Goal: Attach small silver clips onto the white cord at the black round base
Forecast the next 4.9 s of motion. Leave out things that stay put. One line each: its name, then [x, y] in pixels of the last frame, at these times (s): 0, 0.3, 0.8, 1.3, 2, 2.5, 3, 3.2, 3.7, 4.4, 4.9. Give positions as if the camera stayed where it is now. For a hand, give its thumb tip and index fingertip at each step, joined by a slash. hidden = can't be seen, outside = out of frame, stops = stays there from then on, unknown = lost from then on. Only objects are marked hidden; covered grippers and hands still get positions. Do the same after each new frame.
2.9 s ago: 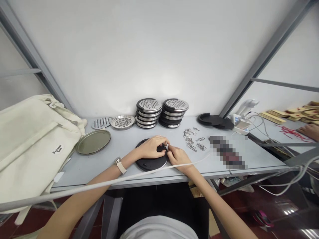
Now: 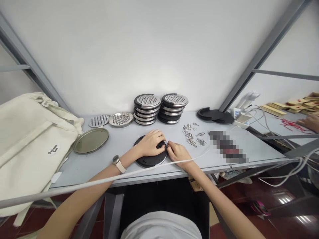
left hand: [165, 145]/[166, 143] [165, 146]/[166, 143] [165, 147]/[167, 144] [164, 147]/[172, 139] [164, 148]/[171, 139] [163, 148]/[170, 139] [164, 148]/[169, 140] [164, 148]/[169, 138] [165, 147]/[169, 140] stops

